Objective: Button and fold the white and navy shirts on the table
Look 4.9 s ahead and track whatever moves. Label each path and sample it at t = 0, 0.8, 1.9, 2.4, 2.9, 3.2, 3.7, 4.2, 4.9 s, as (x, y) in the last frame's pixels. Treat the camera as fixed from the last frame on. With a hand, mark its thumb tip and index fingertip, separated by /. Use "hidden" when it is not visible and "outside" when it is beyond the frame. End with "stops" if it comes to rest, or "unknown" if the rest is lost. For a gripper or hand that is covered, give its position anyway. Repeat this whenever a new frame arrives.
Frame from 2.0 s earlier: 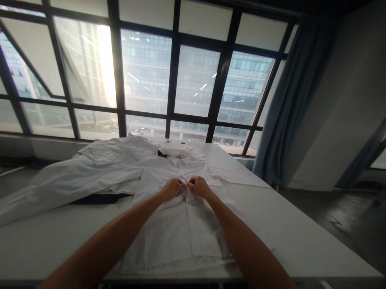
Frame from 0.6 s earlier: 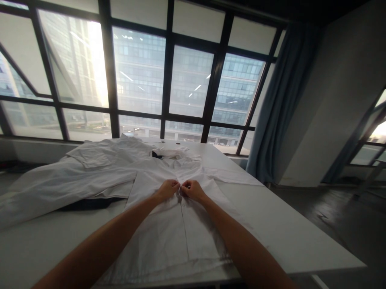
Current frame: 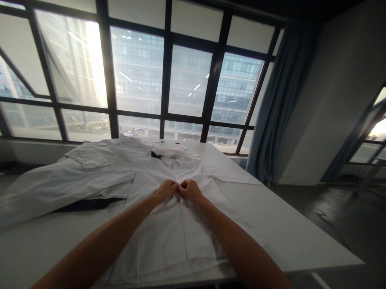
left hand: (177, 185)/(176, 192) (181, 192)/(183, 188) (164, 191)/(163, 181) unknown
right hand: (180, 187)/(180, 189) (183, 189)/(182, 189) (212, 181)/(218, 177) (208, 178)/(210, 176) (210, 179)/(212, 180) (209, 179)/(210, 179) (188, 189)/(187, 187) (187, 184)/(185, 197) (180, 214)/(173, 190)

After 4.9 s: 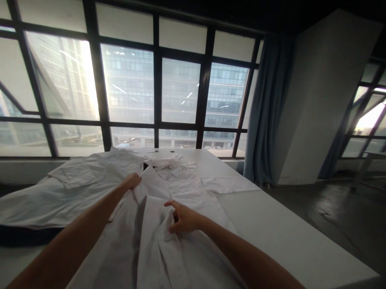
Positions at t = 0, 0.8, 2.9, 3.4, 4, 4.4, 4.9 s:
white long-sleeved button-up shirt: (171, 217) (171, 221) (176, 212) (169, 228) (166, 229) (169, 218) (169, 218)
right hand: (172, 236)/(164, 207) (202, 238)/(194, 232) (234, 171)/(232, 172) (176, 199)/(179, 198) (194, 195)/(193, 191) (195, 195)/(195, 189) (183, 183)/(182, 179)

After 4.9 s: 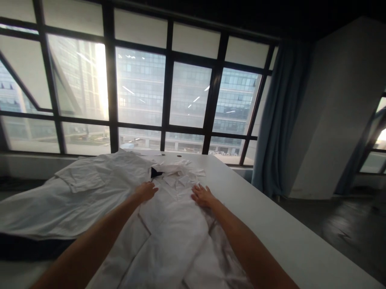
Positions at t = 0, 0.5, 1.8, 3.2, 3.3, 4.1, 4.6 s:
white long-sleeved button-up shirt: (175, 226) (176, 218) (174, 219) (176, 224) (176, 223) (192, 228) (193, 227)
left hand: (158, 189)/(156, 190) (156, 181)/(155, 182) (161, 188)/(158, 181) unknown
right hand: (193, 193)/(192, 187) (198, 183)/(198, 182) (190, 190)/(194, 183) (227, 222)/(223, 219) (227, 222)/(223, 219) (221, 217)/(219, 215) (219, 218)/(215, 213)

